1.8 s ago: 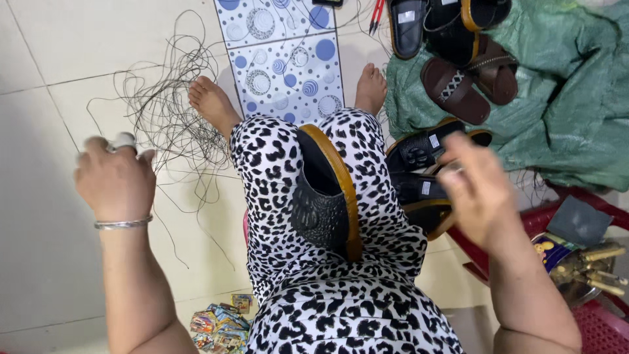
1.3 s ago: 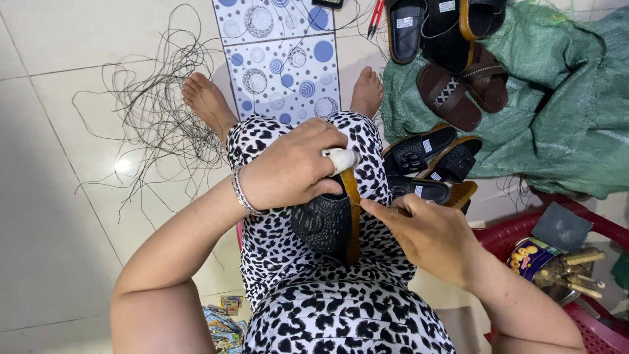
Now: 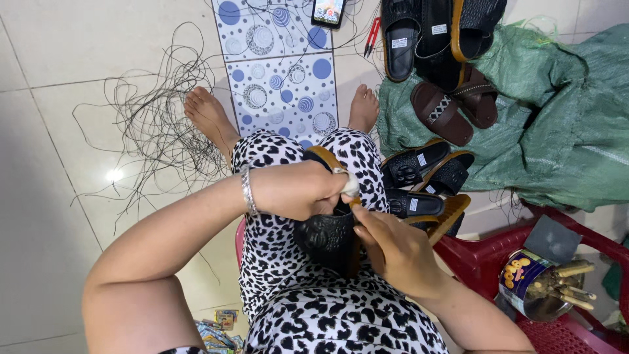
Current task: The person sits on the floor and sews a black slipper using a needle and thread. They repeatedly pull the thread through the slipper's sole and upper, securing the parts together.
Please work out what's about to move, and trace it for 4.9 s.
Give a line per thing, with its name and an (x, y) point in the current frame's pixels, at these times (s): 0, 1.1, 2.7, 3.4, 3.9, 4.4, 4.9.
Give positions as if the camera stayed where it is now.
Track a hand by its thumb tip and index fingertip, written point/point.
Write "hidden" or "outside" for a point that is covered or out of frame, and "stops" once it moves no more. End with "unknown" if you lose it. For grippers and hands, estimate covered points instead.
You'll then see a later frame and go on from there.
left hand: (332, 209)/(328, 201) (303, 206)/(284, 215) (284, 217)/(285, 224) (192, 96)/(209, 119) (334, 229)/(303, 231) (338, 223)/(315, 222) (327, 224)/(326, 225)
right hand: (361, 232)/(358, 210) (388, 243)/(381, 246) (531, 174)/(537, 164) (417, 183)/(408, 198) (390, 233)/(364, 215) (360, 226)/(361, 217) (356, 233)/(357, 217)

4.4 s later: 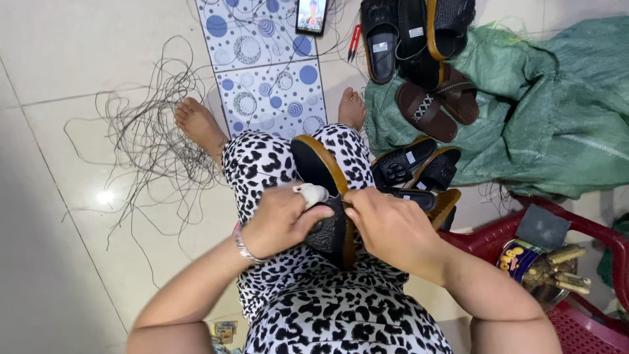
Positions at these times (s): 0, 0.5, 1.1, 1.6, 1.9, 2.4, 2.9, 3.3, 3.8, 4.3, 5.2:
wooden-handled sewing awl: hidden hidden (430, 221) (415, 220) (405, 220) (389, 219) (427, 165) (395, 180) (357, 197) (354, 199) (428, 203)
left hand: (329, 210)/(307, 211) (317, 205)/(316, 208) (312, 178)/(319, 166) (272, 171)/(274, 159) (228, 167)/(233, 158) (317, 206)/(309, 187) (243, 193)/(251, 179) (291, 171)/(288, 156) (339, 182)/(318, 171) (299, 207)/(293, 200) (320, 183)/(323, 182)
right hand: (350, 211)/(350, 204) (346, 219)/(346, 203) (401, 231)/(400, 225) (415, 172)/(411, 172) (599, 155)/(606, 153) (364, 215)/(352, 216) (404, 165)/(401, 163) (384, 207)/(360, 194) (377, 210)/(358, 198) (352, 206)/(348, 187) (414, 212)/(398, 193)

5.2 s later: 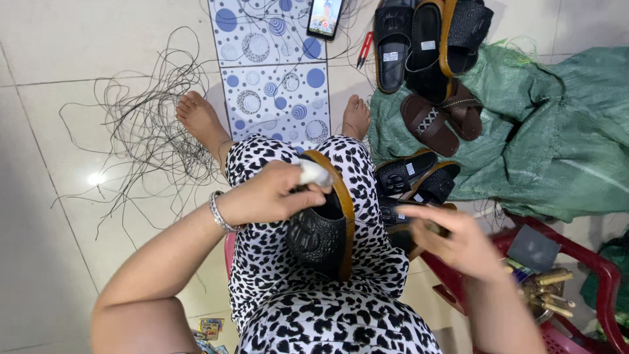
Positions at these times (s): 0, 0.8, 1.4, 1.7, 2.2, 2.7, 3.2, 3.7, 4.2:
wooden-handled sewing awl: (430, 225) hidden hidden (379, 237) (381, 227) (384, 217) (387, 206) (349, 211) (348, 212)
left hand: (324, 199)/(327, 197) (278, 259)/(270, 267) (194, 64)/(223, 63) (179, 72)/(208, 68) (232, 109)/(244, 100) (135, 159)/(128, 168) (340, 199)/(327, 187) (342, 203)/(336, 176) (326, 251)/(323, 249)
right hand: (416, 234)/(401, 212) (595, 166)/(594, 172) (399, 199)/(393, 229) (362, 247)/(354, 220) (390, 188)/(380, 213) (404, 216)/(386, 189) (391, 215)/(363, 209) (350, 216)/(349, 204) (351, 217)/(348, 201)

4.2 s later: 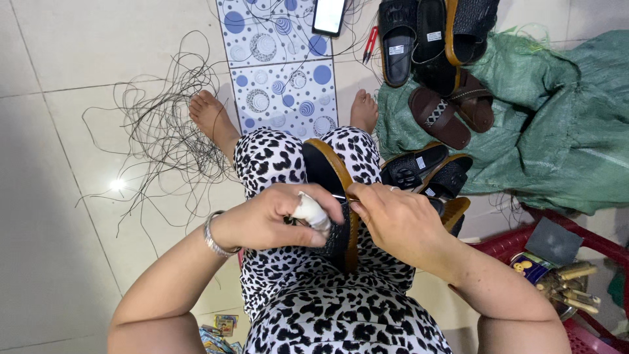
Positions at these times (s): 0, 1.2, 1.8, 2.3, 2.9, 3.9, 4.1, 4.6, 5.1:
wooden-handled sewing awl: (351, 200) (432, 200) (396, 215) (366, 227) hidden (407, 216) (409, 219) (412, 223) (418, 222)
black sewing thread: hidden hidden hidden (339, 217) hidden (369, 208) (370, 208) (371, 214) (373, 215)
left hand: (327, 234)/(325, 233) (338, 205)/(329, 164) (318, 179)/(309, 171) (336, 226)/(340, 189) (286, 220)/(289, 228) (359, 205)/(336, 215) (357, 203)/(336, 213) (333, 205)/(331, 214) (328, 198)/(334, 192)
right hand: (354, 204)/(350, 189) (414, 213)/(398, 187) (376, 221)/(386, 241) (342, 218)/(332, 212) (519, 150)/(526, 141) (385, 210)/(374, 209) (390, 209)/(377, 207) (391, 218)/(380, 217) (394, 218)/(383, 215)

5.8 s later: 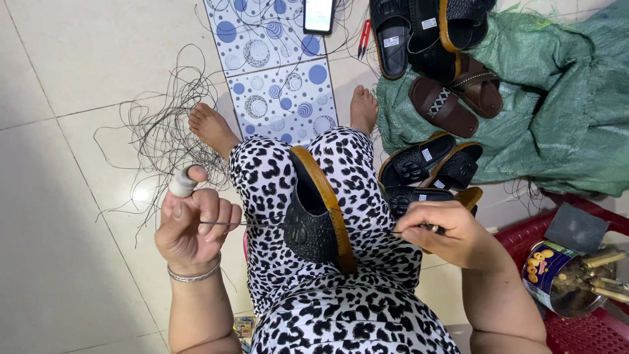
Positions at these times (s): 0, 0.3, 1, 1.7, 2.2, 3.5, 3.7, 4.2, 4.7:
wooden-handled sewing awl: (429, 228) (457, 228) (425, 217) (396, 207) hidden (385, 227) (387, 216) (392, 179) (362, 197)
black sewing thread: (236, 224) (229, 234) hidden hidden (336, 210) (216, 180) hidden hidden hidden
left hand: (184, 206)/(200, 170) (136, 224)/(144, 187) (54, 247)/(56, 240) (326, 205)/(313, 208) (299, 193)/(291, 205) (150, 168)/(184, 150) (132, 132)/(166, 138) (296, 219)/(296, 194) (259, 166)/(252, 167)
right hand: (403, 229)/(392, 234) (436, 237)/(426, 238) (483, 162)/(476, 160) (374, 206)/(369, 214) (356, 219)/(337, 214) (360, 224)/(352, 222) (373, 196)/(368, 223) (375, 198)/(366, 158) (366, 206)/(341, 198)

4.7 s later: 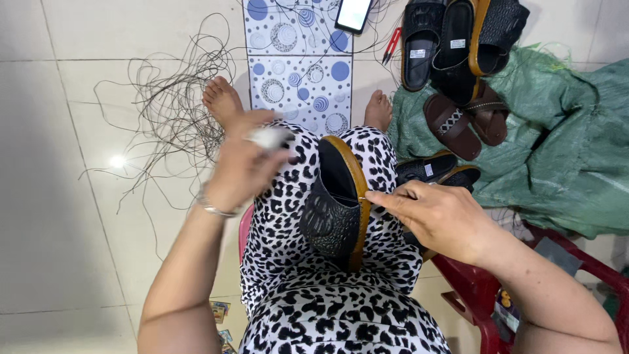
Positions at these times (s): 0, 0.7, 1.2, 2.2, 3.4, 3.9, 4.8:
black slipper with tan sole: (335, 205) (338, 210) (342, 222) (336, 208) stops
wooden-handled sewing awl: (393, 199) (369, 195) (395, 201) (444, 212) hidden hidden (395, 205)
left hand: (285, 151)/(277, 150) (346, 184)/(344, 153) (343, 210)/(317, 212) (328, 195)/(334, 179) (229, 170)/(265, 165) (289, 159)/(287, 153) (352, 192)/(351, 171)
right hand: (395, 208)/(371, 196) (371, 198)/(364, 178) (371, 207)/(366, 196) (444, 227)/(426, 198) (377, 212)/(374, 184) (400, 191)/(397, 211) (411, 215)/(369, 196)

